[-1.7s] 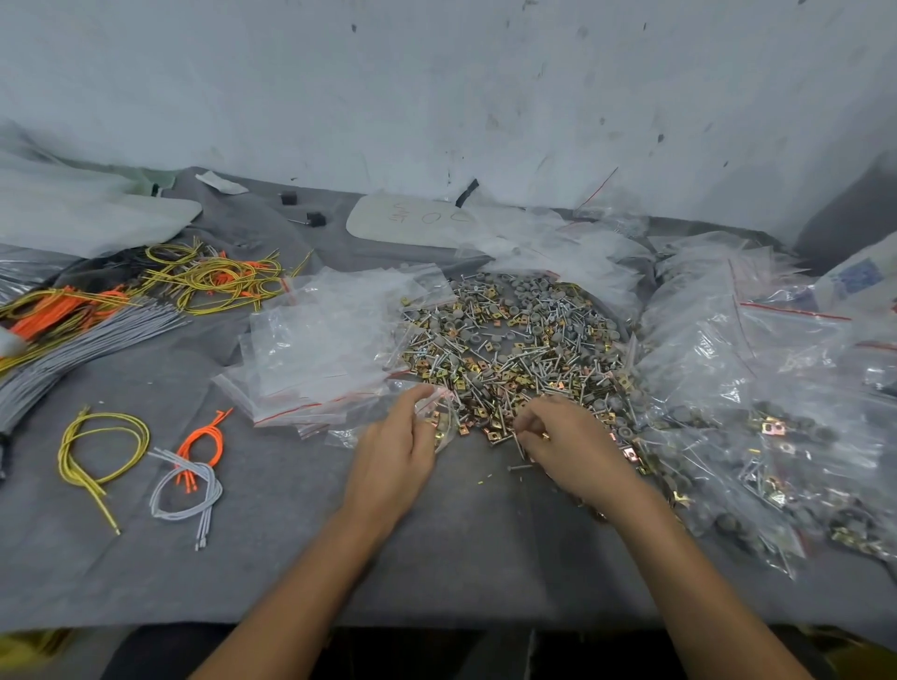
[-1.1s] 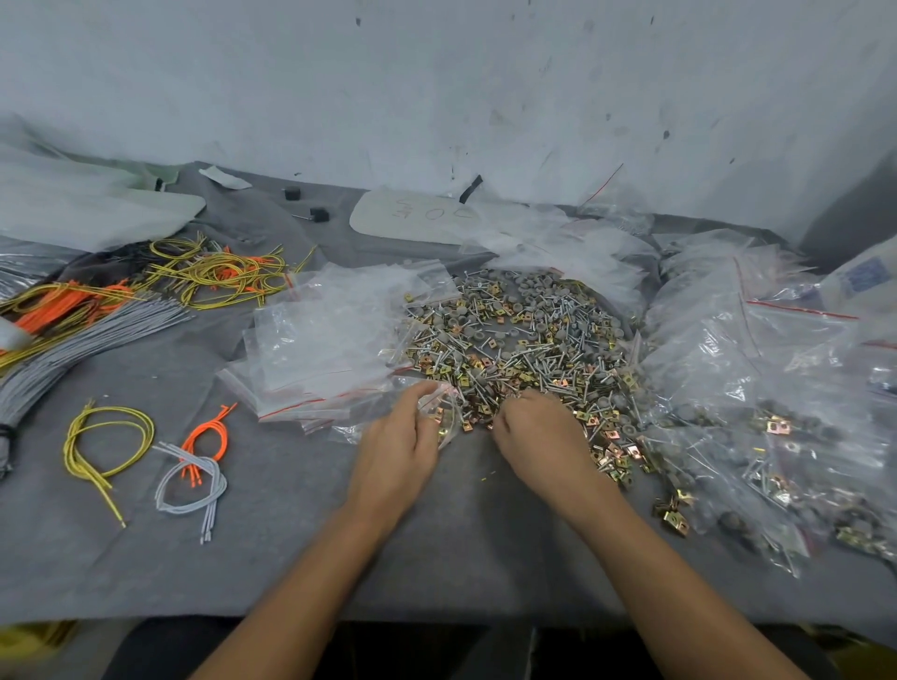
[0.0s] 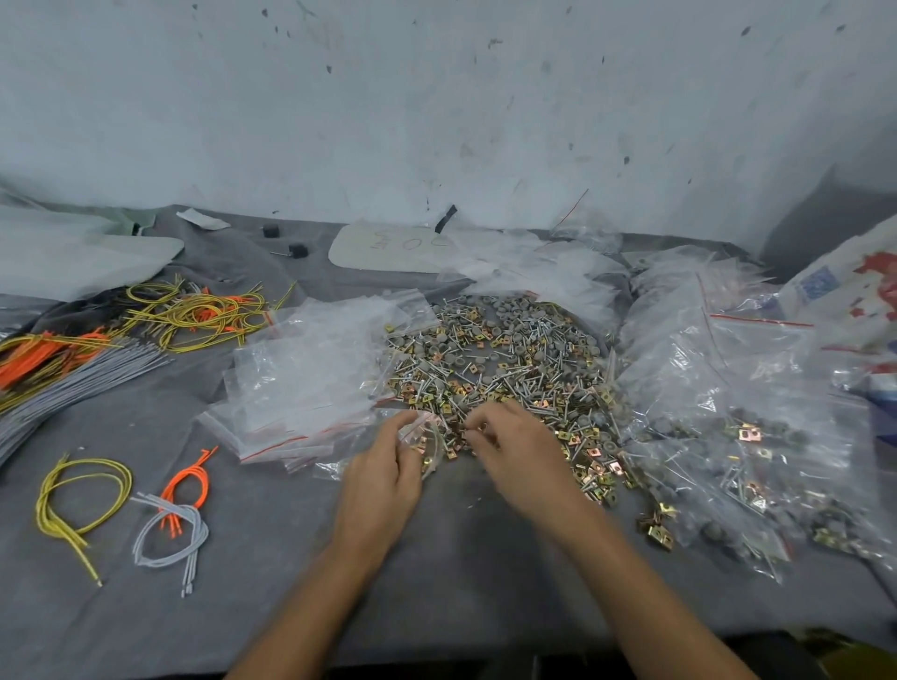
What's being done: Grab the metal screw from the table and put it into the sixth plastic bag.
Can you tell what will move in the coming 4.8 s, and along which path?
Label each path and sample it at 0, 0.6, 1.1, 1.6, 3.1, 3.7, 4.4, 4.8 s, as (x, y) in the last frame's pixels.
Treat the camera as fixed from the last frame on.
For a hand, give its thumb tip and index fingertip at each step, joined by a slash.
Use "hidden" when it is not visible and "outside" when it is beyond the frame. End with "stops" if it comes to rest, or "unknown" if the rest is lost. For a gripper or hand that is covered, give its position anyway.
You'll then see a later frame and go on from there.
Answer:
right hand: (467, 431)/(467, 432) (511, 456)/(503, 450) (494, 452)/(490, 442) (433, 453)/(431, 444) (570, 494)/(574, 491) (419, 448)/(416, 439) (534, 430)/(533, 433) (534, 430)/(535, 440)

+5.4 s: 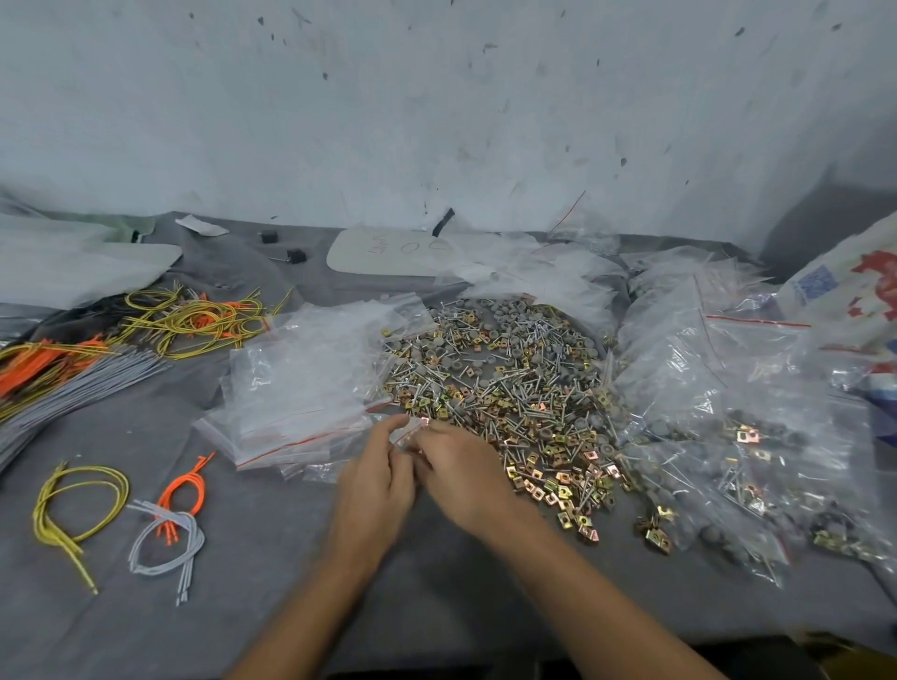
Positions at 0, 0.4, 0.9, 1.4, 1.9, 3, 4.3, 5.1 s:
left hand: (403, 452)/(410, 416) (403, 451)/(413, 419) (398, 448)/(409, 417) (393, 449)/(405, 417) (397, 450)/(407, 416) (446, 485)/(453, 465) (425, 470)/(432, 453) (427, 468)/(434, 455)
right hand: (411, 448)/(410, 445) (452, 405)/(450, 407) (450, 400)/(453, 415) (456, 396)/(462, 414) (412, 445)/(419, 444) (512, 404)/(509, 390) (435, 335)/(429, 338) (484, 384)/(474, 385)

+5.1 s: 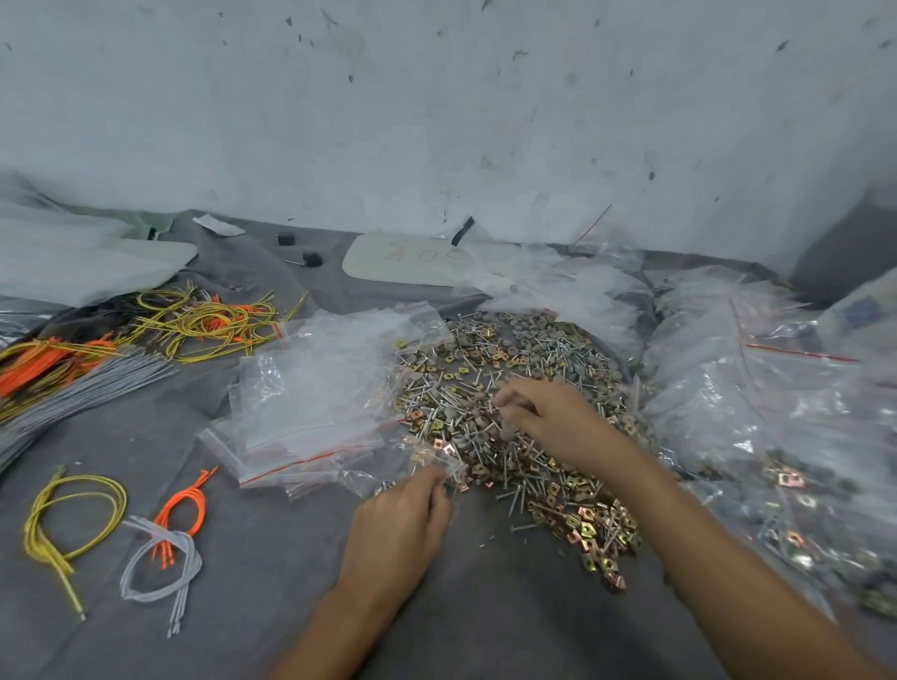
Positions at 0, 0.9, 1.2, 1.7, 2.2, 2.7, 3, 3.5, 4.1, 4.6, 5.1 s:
left hand: (440, 496)/(448, 482) (414, 471)/(429, 452) (422, 477)/(437, 450) (425, 478)/(438, 449) (423, 478)/(438, 449) (422, 477)/(437, 447) stops
right hand: (504, 408)/(493, 408) (437, 481)/(434, 471) (442, 472)/(440, 467) (506, 426)/(504, 425) (502, 433)/(506, 435) (519, 427)/(520, 431) (444, 506)/(444, 502) (517, 437)/(512, 430) (441, 482)/(433, 474) (565, 454)/(570, 457) (536, 429)/(545, 430)

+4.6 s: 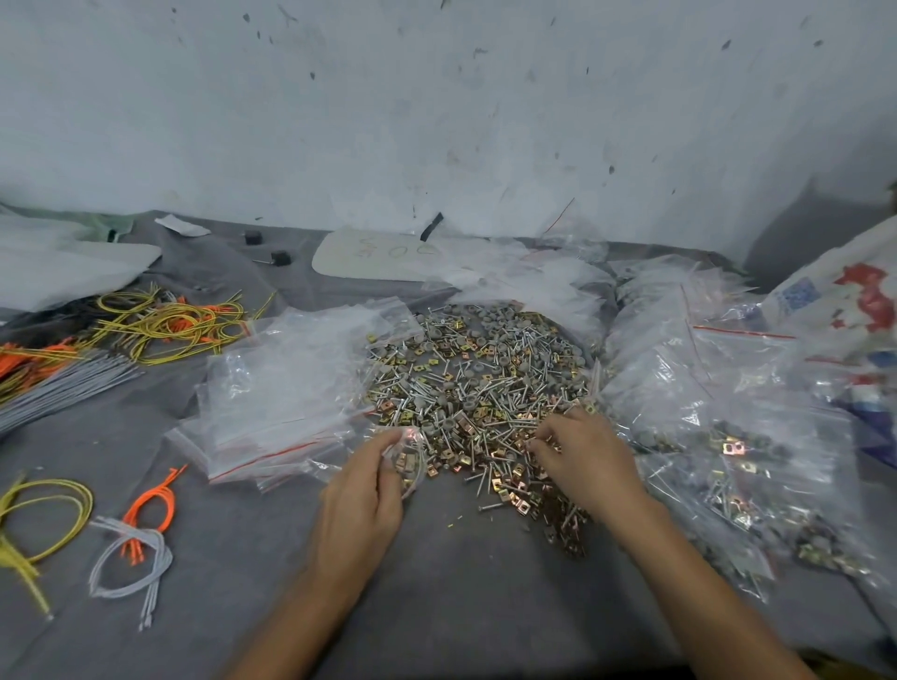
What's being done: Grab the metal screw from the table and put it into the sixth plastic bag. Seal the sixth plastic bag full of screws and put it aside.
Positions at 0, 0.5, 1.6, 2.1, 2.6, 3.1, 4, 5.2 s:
clear zip bag of screws and clips: (376, 463) (372, 461) (371, 464) (386, 457) (384, 467) (415, 478) (414, 521) (413, 537)
left hand: (388, 460)/(399, 429) (386, 462)/(399, 431) (387, 463)/(396, 429) (388, 464)/(397, 433) (404, 515)/(387, 514) (391, 440)/(392, 427) (404, 439)/(410, 432) (401, 447)/(405, 453)
right hand: (529, 435)/(534, 439) (501, 413)/(509, 413) (418, 472)/(414, 466) (410, 458)/(408, 433) (435, 447)/(416, 433) (476, 413)/(463, 405) (420, 446)/(423, 443) (441, 448)/(447, 451)

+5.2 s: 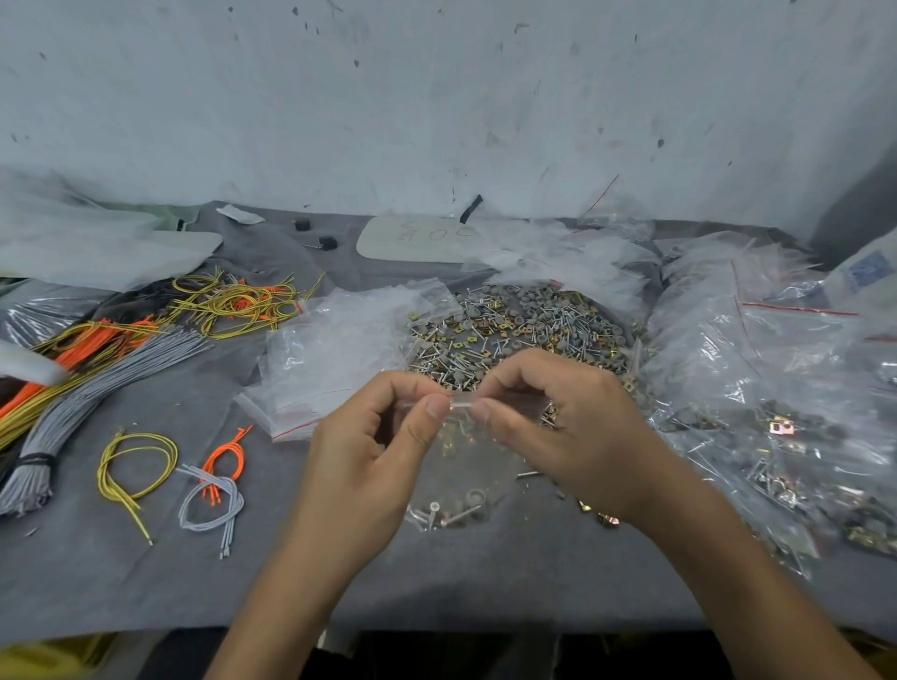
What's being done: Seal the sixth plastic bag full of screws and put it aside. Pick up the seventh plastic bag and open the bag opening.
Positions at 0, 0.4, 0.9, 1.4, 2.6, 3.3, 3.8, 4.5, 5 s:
clear zip bag of screws and clips: (455, 467) (466, 456) (468, 478) (588, 462) (817, 390) (795, 356) stops
clear zip bag: hidden hidden hidden hidden hidden (342, 364) (354, 434) (410, 469) (418, 472)
left hand: (443, 399)/(447, 406) (473, 427)/(465, 407) (474, 433)/(465, 411) (498, 431)/(506, 418) (400, 446)/(405, 430) (361, 388)/(363, 381) (380, 401)/(390, 401) (444, 475)/(450, 484) (457, 487)/(456, 491)
right hand: (479, 406)/(485, 408) (497, 404)/(501, 412) (500, 422)/(508, 427) (614, 388)/(611, 398) (752, 368)/(761, 345) (607, 445)/(597, 440) (491, 503)/(485, 498) (461, 486)/(455, 487) (460, 481)/(488, 485)

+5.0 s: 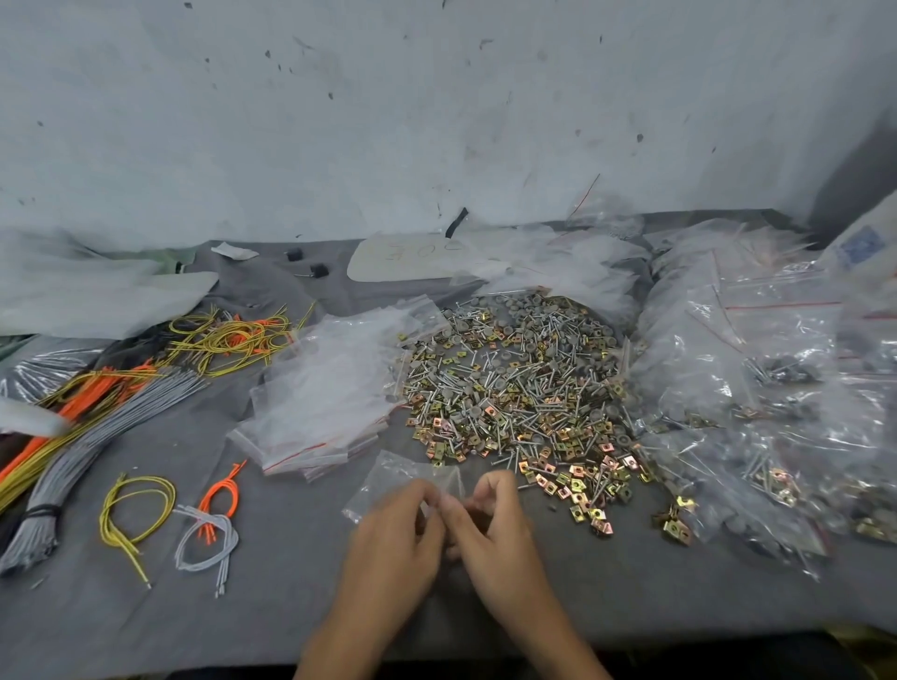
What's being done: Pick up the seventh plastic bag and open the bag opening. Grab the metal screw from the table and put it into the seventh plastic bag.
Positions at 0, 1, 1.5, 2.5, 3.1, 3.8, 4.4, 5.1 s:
clear zip bag: (402, 496) (395, 473) (390, 469) (389, 469) (390, 470) (390, 471) (394, 473) (399, 471)
silver metal screw: (526, 487) (526, 487) (485, 506) hidden hidden hidden hidden hidden
left hand: (444, 508)/(442, 513) (429, 532)/(438, 485) (404, 496)/(414, 485) (431, 502)/(437, 481) (425, 512)/(435, 484) (431, 521)/(439, 486) (424, 501)/(440, 468) (420, 498)/(436, 464)
right hand: (442, 503)/(472, 504) (426, 529)/(420, 523) (483, 512)/(474, 502) (511, 472)/(510, 477) (507, 489)/(518, 500) (506, 488)/(512, 495) (450, 491)/(443, 489) (529, 468)/(528, 452)

